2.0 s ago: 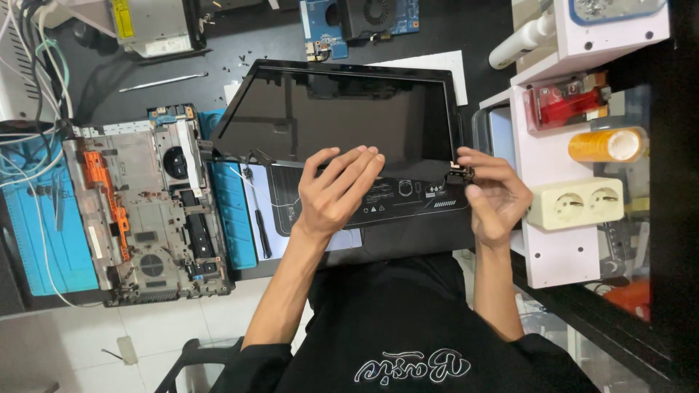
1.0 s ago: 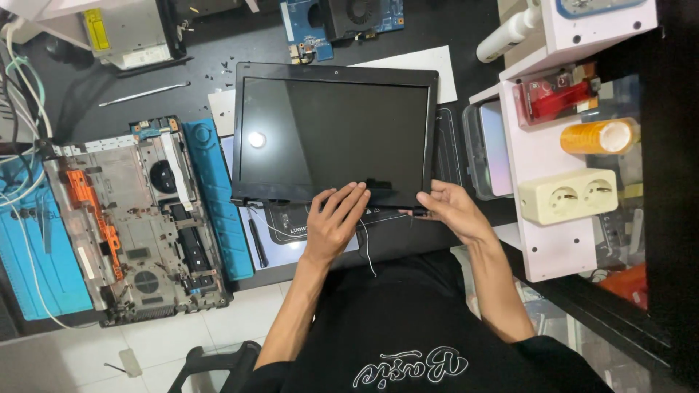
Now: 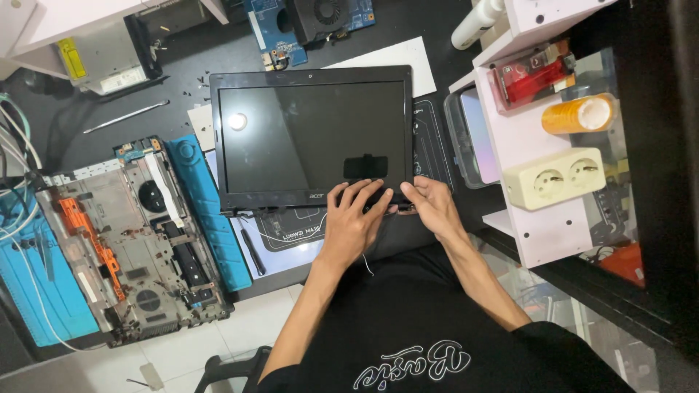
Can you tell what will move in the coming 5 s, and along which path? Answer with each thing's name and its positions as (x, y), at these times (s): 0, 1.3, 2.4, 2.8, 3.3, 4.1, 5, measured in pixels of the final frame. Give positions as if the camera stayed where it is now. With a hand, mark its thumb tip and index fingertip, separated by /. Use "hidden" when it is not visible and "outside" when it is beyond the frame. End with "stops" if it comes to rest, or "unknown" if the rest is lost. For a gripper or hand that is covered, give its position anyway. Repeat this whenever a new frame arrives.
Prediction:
black plastic screen bezel: (316, 199) (322, 191) (321, 178) (321, 178) (322, 178) (312, 191) (280, 209)
left hand: (384, 210)/(390, 190) (377, 205)/(387, 182) (379, 188)/(382, 157) (383, 187)/(376, 156) (380, 186)/(372, 157) (372, 201)/(374, 175) (197, 177)/(170, 164)
right hand: (405, 185)/(399, 188) (414, 183)/(418, 174) (418, 205)/(418, 183) (413, 207)/(416, 187) (411, 182)/(413, 177) (415, 170)/(413, 172) (414, 163)/(409, 151)

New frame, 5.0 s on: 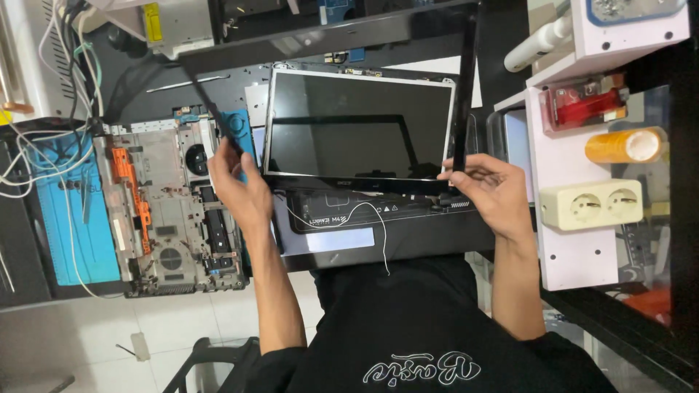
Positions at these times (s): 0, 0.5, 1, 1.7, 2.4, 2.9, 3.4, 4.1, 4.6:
laptop LCD screen assembly: (359, 128) (359, 128) (359, 128) (359, 128) (360, 136) (384, 136) (353, 118) (328, 123) (322, 126)
black plastic screen bezel: (347, 183) (349, 183) (351, 192) (311, 185) (207, 227) (226, 245) (226, 245) hidden hidden
left hand: (247, 156)/(226, 139) (236, 154)/(233, 146) (254, 170)/(252, 150) (180, 192)/(176, 181) (185, 315)/(177, 315) (239, 180)/(227, 166) (221, 158)/(221, 147) (202, 173)/(201, 158) (200, 179)/(198, 170)
right hand: (454, 175)/(451, 164) (454, 164)/(452, 150) (461, 170)/(458, 166) (442, 173)/(446, 147) (427, 165)/(468, 121) (471, 145)/(477, 130) (488, 142)/(489, 100) (465, 140)/(456, 94) (464, 141)/(455, 107)

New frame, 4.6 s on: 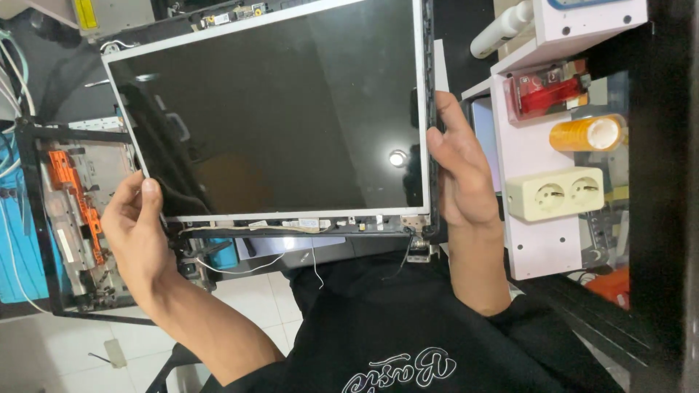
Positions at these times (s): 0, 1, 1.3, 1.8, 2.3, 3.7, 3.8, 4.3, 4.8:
laptop LCD screen assembly: (278, 122) (264, 125) (262, 121) (266, 131) (275, 133) (269, 129) stops
left hand: (152, 183)/(151, 173) (144, 202)/(145, 201) (136, 204)/(137, 208) (143, 209)/(143, 205) (153, 207)/(153, 201) (147, 209)/(147, 204) stops
right hand: (429, 134)/(419, 97) (443, 194)/(425, 141) (439, 190)/(426, 141) (450, 202)/(425, 144) (456, 210)/(433, 149) (444, 213)/(435, 149) (444, 214)/(437, 152) (455, 221)/(438, 153) (452, 231)/(436, 151)

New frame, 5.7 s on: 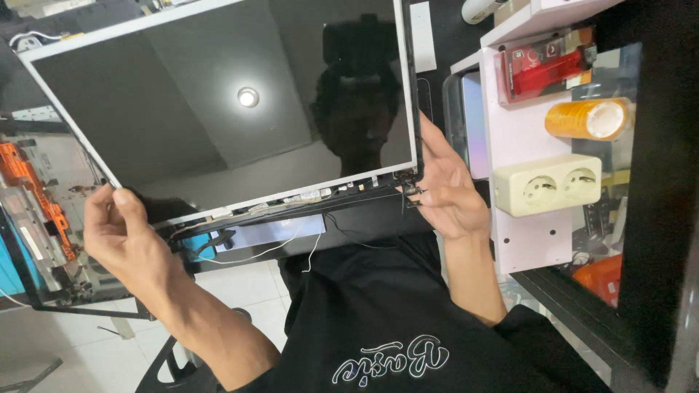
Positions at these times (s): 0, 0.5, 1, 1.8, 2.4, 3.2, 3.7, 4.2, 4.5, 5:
laptop LCD screen assembly: (242, 107) (292, 114) (307, 100) (309, 92) stops
black-handled screwdriver: hidden hidden hidden (188, 204) (158, 216) (168, 200) (187, 189) (194, 187) stops
left hand: (124, 189)/(126, 187) (188, 166)/(184, 163) (204, 150)/(200, 144) (196, 216)/(191, 222) (147, 225)/(143, 225) (139, 226)/(152, 205) (163, 198)/(166, 191) (165, 201)/(168, 206) (175, 199)/(175, 200) (173, 199)/(170, 196)
right hand: (427, 199)/(407, 110) (427, 185)/(406, 119) (411, 154)/(418, 104) (374, 142)/(380, 107) (250, 203)/(227, 181) stops

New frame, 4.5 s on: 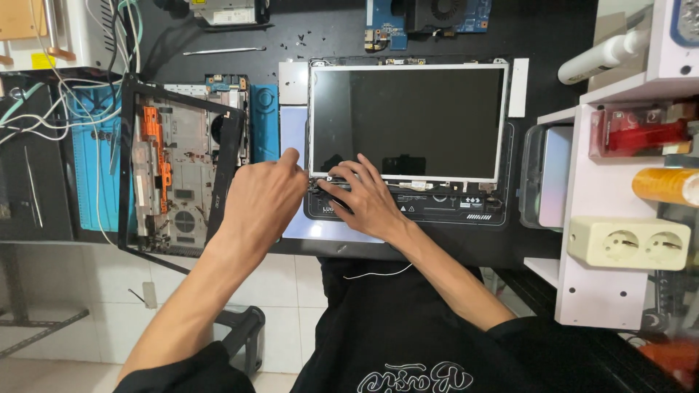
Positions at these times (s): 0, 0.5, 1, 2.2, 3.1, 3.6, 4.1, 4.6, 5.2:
black-handled screwdriver: (306, 180) (308, 182) (309, 178) (357, 179) (247, 188) (473, 182) (527, 195) hidden hidden
left hand: (286, 184)/(286, 185) (287, 183)/(286, 180) (281, 186)/(286, 173) (343, 183)/(325, 182) (221, 195)/(206, 205) (455, 183)/(446, 179) (502, 192)/(509, 187) (525, 205)/(528, 197) (526, 211)/(521, 207)
right hand: (333, 204)/(319, 183) (333, 205)/(319, 184) (330, 209)/(320, 184) (410, 189)/(407, 183) (324, 112)/(318, 94) (509, 225)/(538, 215) (494, 215)/(518, 203) (492, 217)/(515, 206) (493, 220)/(514, 209)

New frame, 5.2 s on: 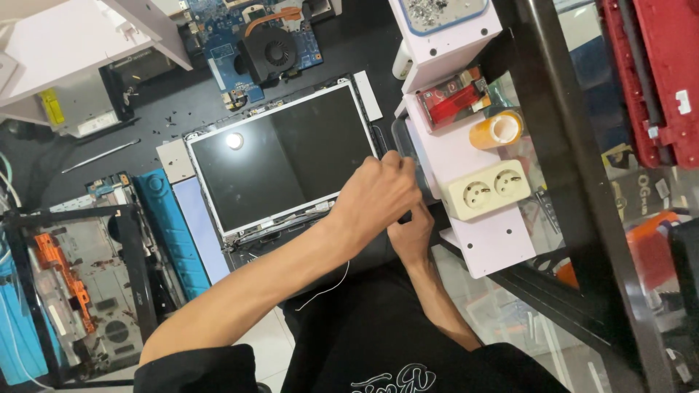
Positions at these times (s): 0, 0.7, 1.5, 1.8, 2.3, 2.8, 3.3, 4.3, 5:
black plastic screen bezel: (141, 284) (141, 284) (141, 284) (141, 284) (141, 284) (141, 284) (141, 284) (154, 304) (246, 244)
black-handled screwdriver: hidden hidden hidden hidden (333, 185) (203, 266) (221, 287) (225, 277) hidden
left hand: (387, 192)/(382, 191) (417, 182)/(411, 171) (408, 178)/(405, 175) (403, 177)/(400, 169) (315, 187)/(301, 185) (173, 293)/(181, 297) (211, 309)/(212, 315) (151, 378)/outside (154, 288)/(125, 284)
right hand: (388, 207)/(398, 191) (386, 206)/(392, 195) (382, 207)/(392, 191) (384, 206)/(395, 186) (367, 206)/(374, 180) (249, 207)/(245, 199) (187, 198)/(181, 190) (129, 228)/(114, 215) (317, 162)/(320, 147)

